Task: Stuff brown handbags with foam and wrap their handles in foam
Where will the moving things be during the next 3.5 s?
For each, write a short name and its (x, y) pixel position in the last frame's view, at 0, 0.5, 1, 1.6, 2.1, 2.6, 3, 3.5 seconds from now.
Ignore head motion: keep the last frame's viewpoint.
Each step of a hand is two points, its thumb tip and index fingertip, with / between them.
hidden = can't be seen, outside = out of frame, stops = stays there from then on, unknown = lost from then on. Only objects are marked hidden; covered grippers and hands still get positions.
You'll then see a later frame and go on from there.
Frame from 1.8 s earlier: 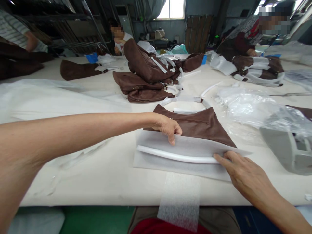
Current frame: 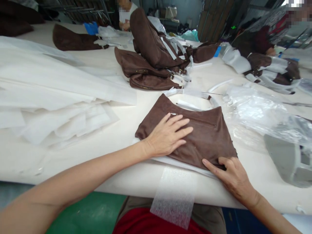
long translucent foam strip: (175, 197) (175, 197) (191, 92) (193, 112) (194, 126) (193, 133) (193, 135) (189, 139)
left hand: (181, 144)/(187, 132) (182, 166)/(195, 144) (179, 150)/(192, 147) (181, 163)/(194, 145) (184, 164)/(187, 133) (186, 164)/(190, 144) (185, 165)/(186, 147) (181, 151)/(186, 149)
right hand: (221, 167)/(204, 162) (204, 172)/(200, 150) (192, 93)/(196, 94) (199, 121)/(191, 116) (198, 146)/(188, 137) (204, 204)/(185, 193) (202, 215)/(189, 207) (198, 141)/(200, 150)

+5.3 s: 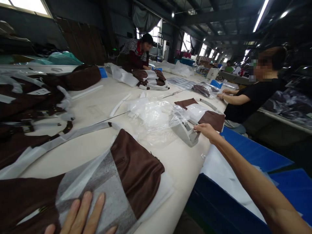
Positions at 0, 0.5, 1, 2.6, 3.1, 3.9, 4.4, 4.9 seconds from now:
long translucent foam strip: hidden hidden (95, 202) hidden hidden (104, 208) (104, 214) (103, 215)
piece of clear tape: (193, 127) (197, 125) (205, 156) (103, 176) (103, 176) hidden hidden hidden
piece of clear tape: hidden hidden hidden (193, 128) (195, 127) (182, 176) (72, 203) (68, 212)
right hand: (193, 127)/(195, 132) (200, 128)/(201, 131) (202, 147)/(207, 153) (195, 127)/(195, 131) (197, 129)/(198, 131) (186, 186)/(197, 189) (87, 203)/(91, 205) (77, 203)/(78, 184)

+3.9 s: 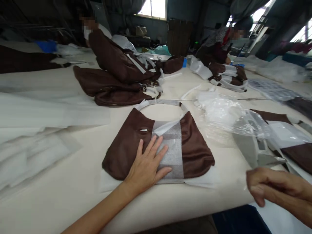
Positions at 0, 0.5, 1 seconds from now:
piece of clear tape: (245, 177) (157, 134) (158, 137)
right hand: (250, 187)/(260, 202) (163, 140)/(163, 143) (164, 136)/(164, 126)

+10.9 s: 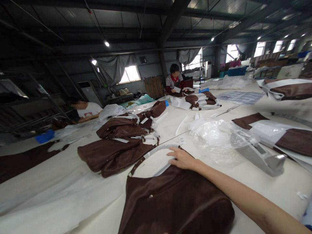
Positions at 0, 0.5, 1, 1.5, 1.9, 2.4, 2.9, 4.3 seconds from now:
brown handbag with metal clasp and tag: (173, 201) (164, 192) (170, 211) outside outside outside outside (174, 190)
right hand: (171, 164)/(165, 157) (200, 206)/(195, 196) (208, 171)/(196, 157) (205, 166)/(193, 157) (198, 159)/(196, 162) (189, 159)/(184, 161) (195, 162)/(203, 167) (211, 173)/(211, 175)

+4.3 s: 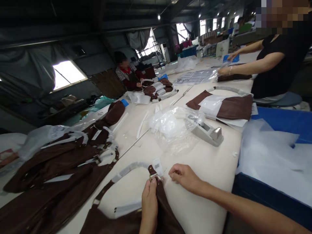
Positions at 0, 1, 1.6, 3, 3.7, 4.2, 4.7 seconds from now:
brown handbag with metal clasp and tag: (129, 224) (122, 217) outside outside outside outside outside
small white foam sheet: hidden hidden (179, 145) (168, 186) (162, 204) (164, 193) (149, 198)
left hand: (156, 178)/(159, 176) (153, 183)/(161, 179) (153, 183)/(161, 184) (136, 199)/(146, 198) (139, 204)/(148, 205) (139, 203)/(147, 205) (136, 208)/(140, 213)
right hand: (171, 176)/(171, 178) (175, 136)/(169, 133) (180, 153)/(177, 140) (164, 179)/(165, 176) (147, 198)/(155, 190) (164, 194)/(164, 184) (138, 193)/(140, 195)

